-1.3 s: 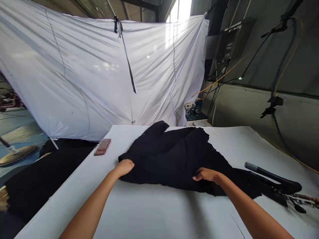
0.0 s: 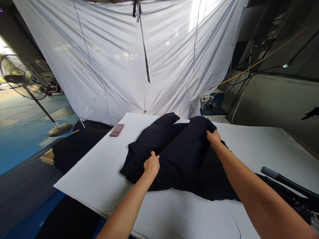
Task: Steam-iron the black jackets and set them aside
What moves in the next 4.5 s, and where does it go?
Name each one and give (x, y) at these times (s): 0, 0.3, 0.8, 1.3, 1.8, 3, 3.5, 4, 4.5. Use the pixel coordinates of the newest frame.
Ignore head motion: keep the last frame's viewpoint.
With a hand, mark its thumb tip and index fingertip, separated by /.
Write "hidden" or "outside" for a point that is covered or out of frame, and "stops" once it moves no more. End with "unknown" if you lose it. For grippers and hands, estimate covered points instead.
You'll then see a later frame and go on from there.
black jacket: (182, 158) (180, 162) (178, 162) (176, 154) hidden (177, 166) stops
black steam iron: (289, 193) (289, 193) (289, 193) (289, 193) (289, 193) (289, 193) (289, 193) (295, 201) hidden
left hand: (157, 156)/(155, 157) (170, 177)/(171, 166) (172, 176)/(174, 163) (168, 144)/(169, 142) (159, 134)/(159, 128) (170, 145)/(165, 137) (193, 173)/(186, 156) (201, 180)/(192, 163) (193, 173)/(189, 162)
right hand: (204, 131)/(212, 128) (186, 154)/(189, 147) (187, 143)/(193, 141) (187, 137)/(192, 134) unknown

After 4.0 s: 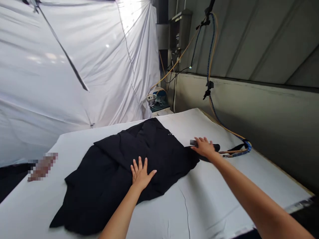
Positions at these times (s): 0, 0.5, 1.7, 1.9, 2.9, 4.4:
black steam iron: (204, 151) hidden (119, 141) (114, 136) (112, 203) (179, 150)
left hand: (154, 169)/(146, 158) (146, 167)/(143, 158) (85, 167)/(85, 160) (84, 166)/(85, 160) (78, 171)/(81, 164) (120, 161)/(124, 154)

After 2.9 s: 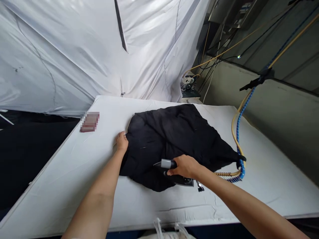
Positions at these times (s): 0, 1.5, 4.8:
black steam iron: (177, 174) (224, 144) (239, 155)
left hand: (124, 136)/(125, 131) (172, 140)/(174, 134) unknown
right hand: (168, 172)/(174, 167) (216, 131)/(221, 136) unknown

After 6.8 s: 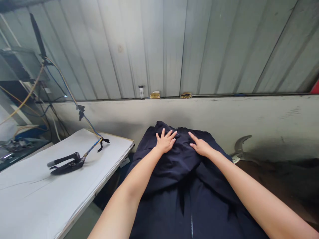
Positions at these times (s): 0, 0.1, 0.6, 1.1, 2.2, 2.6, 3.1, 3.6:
left hand: (175, 140)/(177, 133) (176, 139)/(177, 134) (160, 144)/(159, 142) (155, 159)/(154, 150) outside unknown
right hand: (190, 144)/(189, 134) (197, 146)/(189, 140) (196, 150)/(203, 149) (195, 164)/(196, 153) (62, 177)/(70, 178) outside unknown

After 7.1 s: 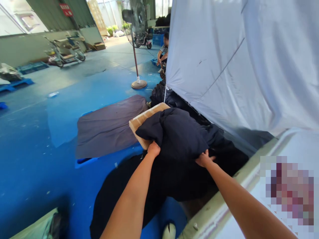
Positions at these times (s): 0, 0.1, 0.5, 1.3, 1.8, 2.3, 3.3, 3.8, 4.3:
black jacket: (174, 134) (169, 136) (160, 139) (169, 141) (182, 144) (185, 165) hidden hidden hidden
left hand: (159, 147)/(156, 140) (153, 149)/(152, 142) (144, 154)/(140, 147) (153, 154)/(143, 146) (196, 154)/(181, 130) (229, 116)/(206, 100) unknown
right hand: (190, 159)/(194, 150) (185, 158)/(187, 152) (189, 153)/(194, 145) (213, 147)/(215, 143) (202, 134)/(203, 125) (237, 107)/(195, 111) unknown

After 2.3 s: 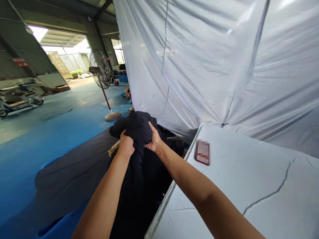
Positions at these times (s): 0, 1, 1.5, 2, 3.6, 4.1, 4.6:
black jacket: (137, 149) hidden outside outside outside outside hidden

